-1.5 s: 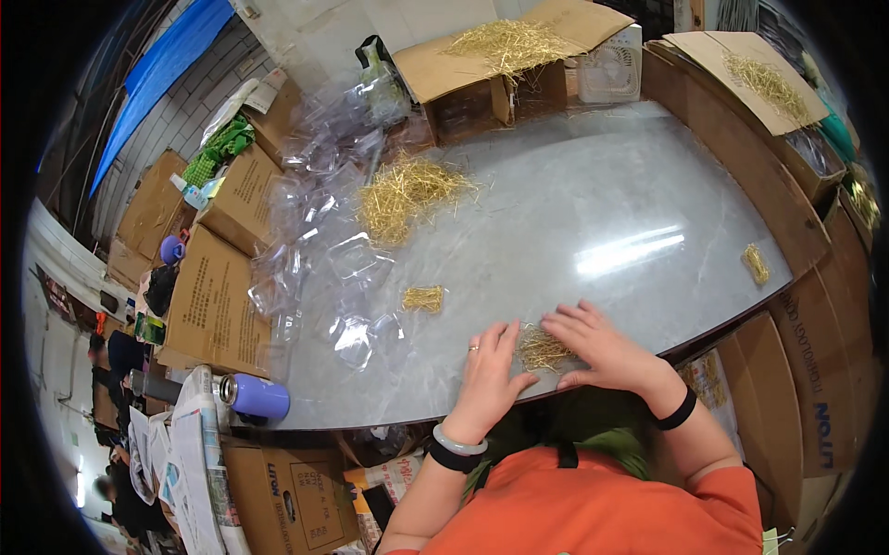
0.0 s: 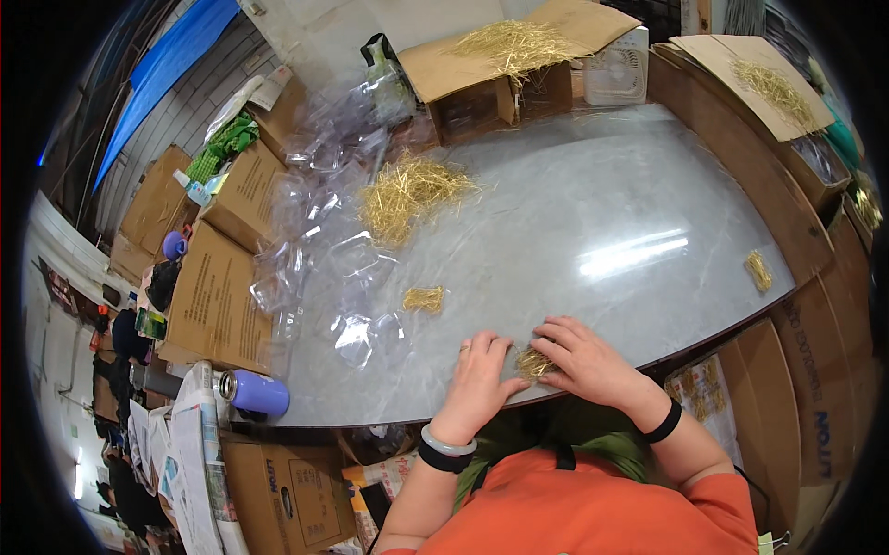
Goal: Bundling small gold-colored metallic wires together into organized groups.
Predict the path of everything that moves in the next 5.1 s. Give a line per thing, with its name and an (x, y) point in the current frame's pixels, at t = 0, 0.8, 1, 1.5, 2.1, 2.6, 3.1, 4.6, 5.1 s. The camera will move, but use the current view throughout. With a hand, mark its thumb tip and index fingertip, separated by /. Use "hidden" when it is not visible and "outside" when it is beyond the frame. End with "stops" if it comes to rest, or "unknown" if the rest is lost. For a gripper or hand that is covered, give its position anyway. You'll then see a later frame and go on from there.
small bunch of gold wires: (535, 362) (542, 374) (537, 370) (537, 373) (551, 361) (539, 355) (547, 359) (555, 349) (557, 355)
left hand: (520, 379)/(509, 344) (512, 369)/(514, 362) (499, 367)/(499, 362) (514, 375)/(523, 364) (553, 392)/(535, 348) (533, 373)/(520, 329) (552, 379)/(532, 325) (548, 370)/(538, 322) (544, 371)/(547, 335)
right hand: (542, 382)/(536, 343) (542, 406)/(532, 343) (544, 395)/(532, 342) (546, 370)/(535, 343) (567, 355)/(544, 312) (556, 375)/(543, 337) (550, 368)/(539, 328) (562, 367)/(554, 321) (562, 371)/(570, 324)

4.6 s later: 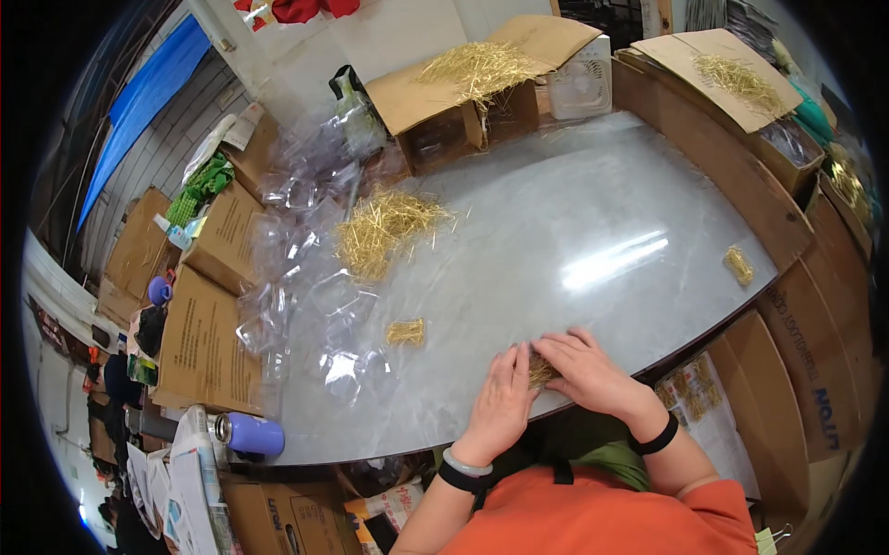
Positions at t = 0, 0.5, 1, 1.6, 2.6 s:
small bunch of gold wires: (540, 369) (543, 375) (546, 375) (538, 379) (520, 378)
left hand: (536, 391)/(521, 345) (532, 392)/(531, 356) (534, 389)/(534, 345) (529, 394)/(530, 359) (415, 415)/(404, 398)
right hand: (550, 386)/(536, 343) (550, 391)/(552, 344) (563, 368)/(539, 346) (542, 407)/(539, 353) (545, 382)/(531, 360)

